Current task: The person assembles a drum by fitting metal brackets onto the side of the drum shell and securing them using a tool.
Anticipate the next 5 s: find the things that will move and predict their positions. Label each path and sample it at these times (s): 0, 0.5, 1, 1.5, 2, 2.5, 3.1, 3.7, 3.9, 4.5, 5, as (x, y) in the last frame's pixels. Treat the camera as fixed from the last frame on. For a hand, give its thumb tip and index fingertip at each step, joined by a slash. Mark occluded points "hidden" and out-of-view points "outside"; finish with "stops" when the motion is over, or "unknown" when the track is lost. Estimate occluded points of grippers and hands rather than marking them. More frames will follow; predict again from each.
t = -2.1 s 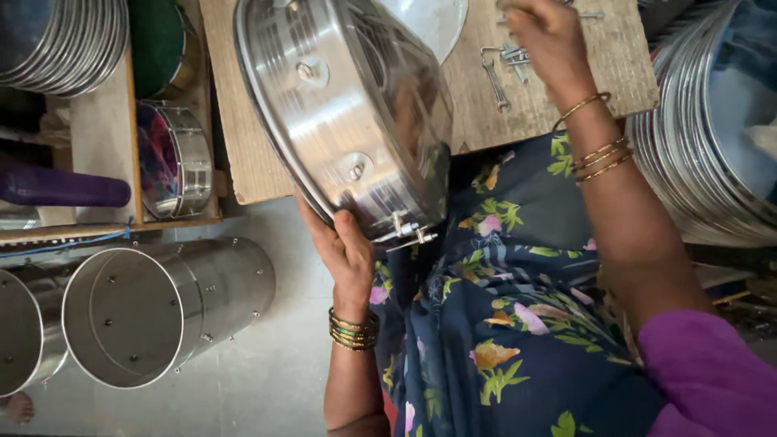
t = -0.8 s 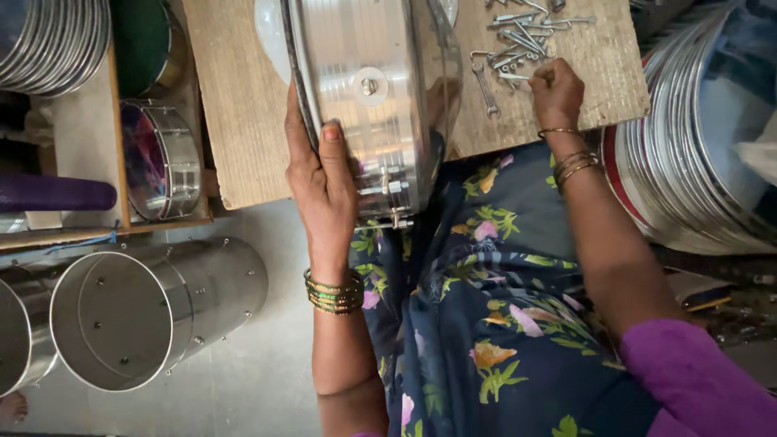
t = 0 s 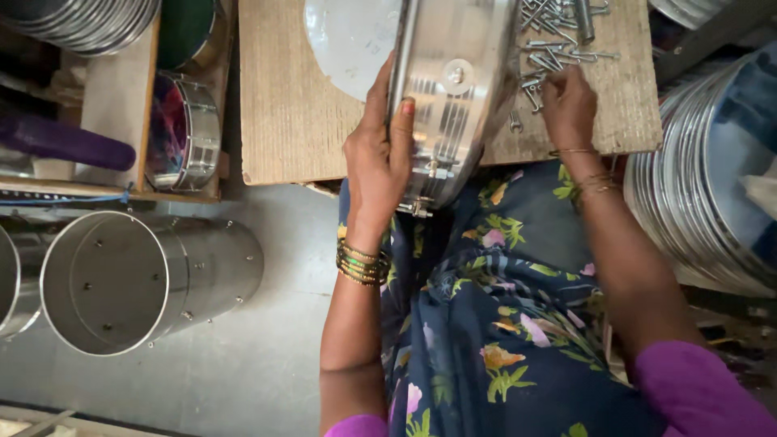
steel drum with rim: (452, 91) (464, 105) (449, 117) (442, 126) (445, 127) (443, 104) (436, 92) (440, 97) stops
metal hook tension rod: (534, 76) (523, 55) (457, 64) (411, 59) (413, 70) (430, 67) (417, 54) (429, 65) (427, 68) (430, 71) (434, 71)
small metal nut: hidden hidden hidden hidden hidden hidden hidden (500, 69) (485, 68) stops
left hand: (408, 102)/(388, 55) (428, 100)/(406, 53) (425, 108)/(406, 58) (428, 112)/(406, 61) (418, 111)/(377, 60) (399, 101)/(371, 54) (392, 89)/(357, 44) (399, 102)/(366, 56) (399, 106)/(366, 58) (405, 107)/(364, 66) (409, 111)/(368, 63)
right hand: (545, 83)/(550, 80) (529, 18)/(523, 18) (439, 45)/(454, 37) (418, 74)/(396, 47) (425, 79)/(404, 51) (571, 48)/(574, 32) (554, 114)/(552, 113) (503, 73)/(503, 59) (484, 73)/(489, 60) (482, 80)/(485, 55) (491, 69)/(488, 55)

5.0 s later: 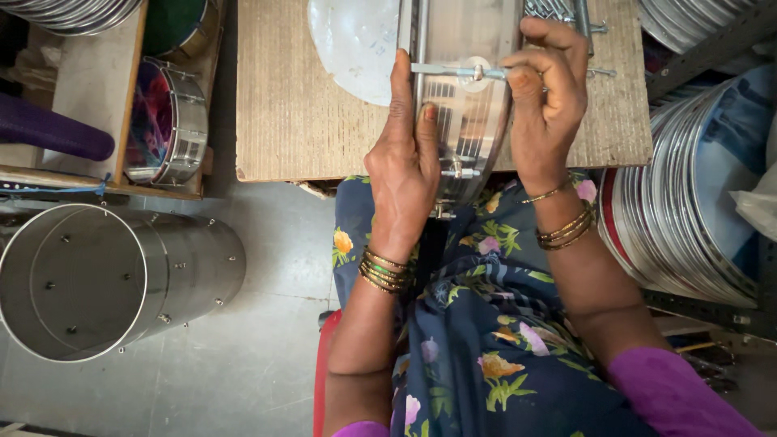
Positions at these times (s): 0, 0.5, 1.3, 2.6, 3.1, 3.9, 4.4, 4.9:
steel drum with rim: (461, 97) (458, 93) (459, 88) (454, 88) (458, 90) (445, 88) stops
metal hook tension rod: (456, 70) (452, 74) (448, 74) (447, 80) (451, 79) (433, 83) stops
small metal nut: (504, 74) (502, 75) (494, 75) (491, 82) (488, 77) (472, 80) stops
left hand: (428, 108)/(395, 57) (423, 111)/(386, 59) (421, 112)/(387, 60) (417, 116)/(384, 68) (423, 116)/(391, 66) (409, 119)/(375, 78) stops
right hand: (512, 73)/(506, 60) (486, 94)/(504, 57) (493, 85)/(502, 67) (487, 90)/(496, 69) (498, 74)/(493, 59) (474, 80)/(482, 71) (469, 91)/(486, 76) (475, 88)/(484, 74)

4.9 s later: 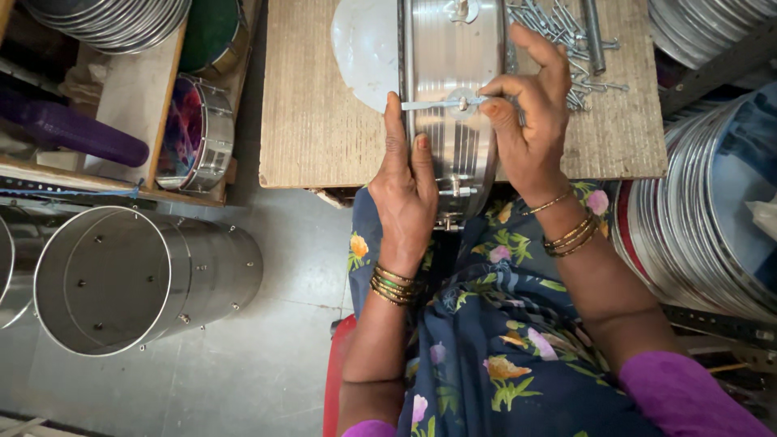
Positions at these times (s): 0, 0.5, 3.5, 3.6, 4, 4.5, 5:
steel drum with rim: (452, 107) (457, 108) (439, 166) (450, 169) (449, 97) (461, 94) (465, 97)
metal hook tension rod: (443, 103) (450, 103) hidden hidden (460, 109) (453, 115) (455, 116)
small metal nut: (477, 100) (483, 102) hidden hidden (497, 102) (486, 111) (489, 114)
left hand: (418, 136)/(388, 95) (423, 134)/(391, 91) (470, 137)/(452, 129) (480, 140)/(459, 122) (439, 146)/(398, 113) (431, 147)/(395, 108) (431, 147)/(397, 104)

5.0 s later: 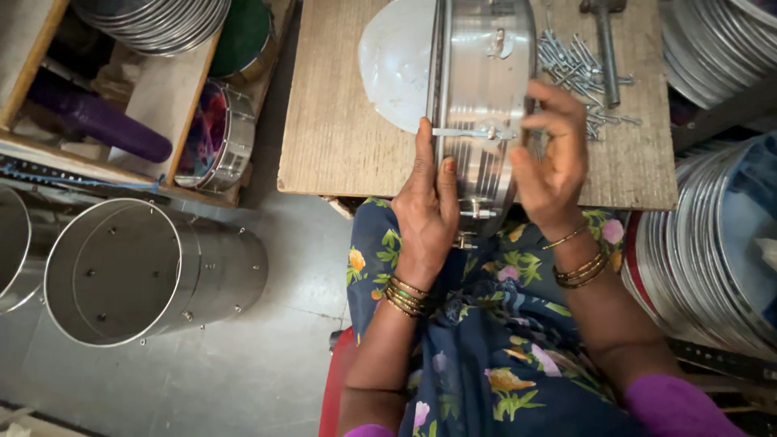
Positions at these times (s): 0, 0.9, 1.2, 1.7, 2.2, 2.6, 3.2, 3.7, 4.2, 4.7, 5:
left hand: (446, 160)/(419, 117) (454, 162)/(430, 120) (457, 166)/(437, 125) (455, 166)/(437, 126) (448, 163)/(429, 125) stops
right hand: (513, 139)/(517, 124) (518, 132)/(520, 124) (519, 130)/(537, 112) (515, 119)/(578, 66) (505, 125)/(524, 101) (497, 131)/(502, 119) (498, 135)/(504, 127) (495, 139)/(504, 125) (498, 142)/(507, 129) stops

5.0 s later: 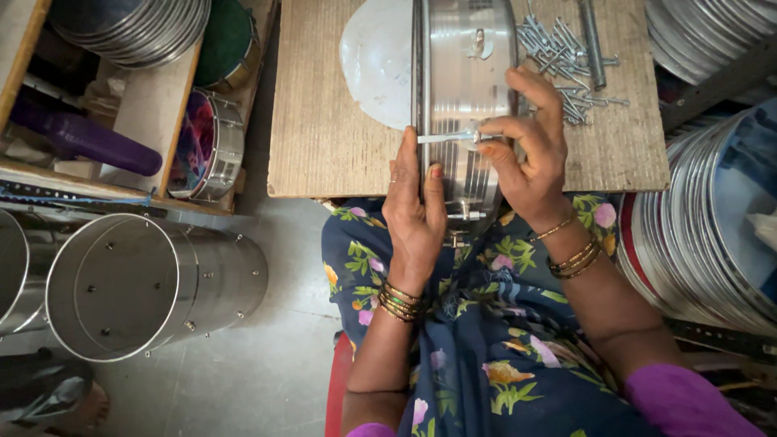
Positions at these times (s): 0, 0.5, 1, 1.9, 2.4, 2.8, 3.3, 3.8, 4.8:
steel drum with rim: (465, 115) (465, 117) (465, 119) (466, 122) (455, 122) (427, 132) (433, 139) (439, 141) (425, 150)
metal hook tension rod: (455, 137) (455, 138) (455, 142) (452, 141) (436, 152) (413, 192) (427, 201) (433, 203) (402, 255)
small metal nut: (483, 136) (483, 137) (485, 140) (481, 139) (462, 152) (437, 193) (449, 199) (455, 200) (425, 255)
left hand: (433, 168)/(408, 131) (433, 170)/(406, 133) (434, 172)/(407, 136) (428, 171)/(402, 135) (394, 148)/(368, 106) (390, 111)/(363, 70) (398, 114)/(366, 73) (402, 123)/(371, 79) (397, 144)/(378, 101)
right hand: (478, 140)/(488, 125) (476, 143)/(486, 128) (478, 142)/(488, 132) (478, 136)/(481, 131) (457, 157)/(465, 146) (431, 198)/(439, 184) (442, 209)/(450, 189) (446, 211)/(454, 189) (477, 206)/(459, 205)

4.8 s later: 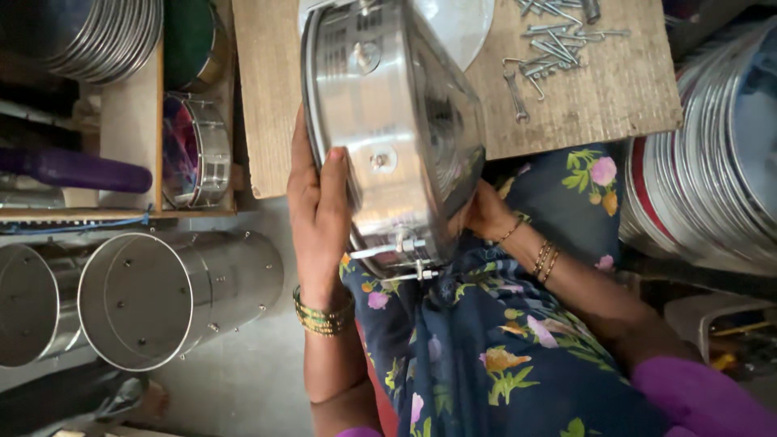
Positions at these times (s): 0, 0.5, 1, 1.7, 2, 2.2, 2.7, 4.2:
steel drum with rim: (391, 134) (371, 119) (382, 113) (374, 112) (378, 113) (371, 110) (368, 108) (394, 130)
metal hook tension rod: (386, 249) (402, 257) (417, 247) (418, 242) (424, 240) (418, 239) (414, 233) hidden
small metal nut: (409, 244) (419, 254) (431, 245) (433, 233) (436, 236) (431, 235) (426, 229) hidden
metal hook tension rod: hidden hidden hidden hidden (517, 66) (517, 66) (550, 73) (370, 99)
left hand: (335, 152)/(308, 106) (343, 192)/(305, 153) (349, 188)/(307, 158) (344, 176)/(298, 143) (348, 180)/(298, 148) (344, 178)/(293, 148) (336, 168)/(291, 132) (376, 107)/(323, 56)
right hand: (466, 175)/(447, 177) (463, 135)/(445, 143) (524, 106)/(530, 98) (535, 107)/(538, 105) (532, 89)/(529, 77) (520, 93)/(518, 89) (580, 54)/(576, 52) (369, 104)/(357, 90)

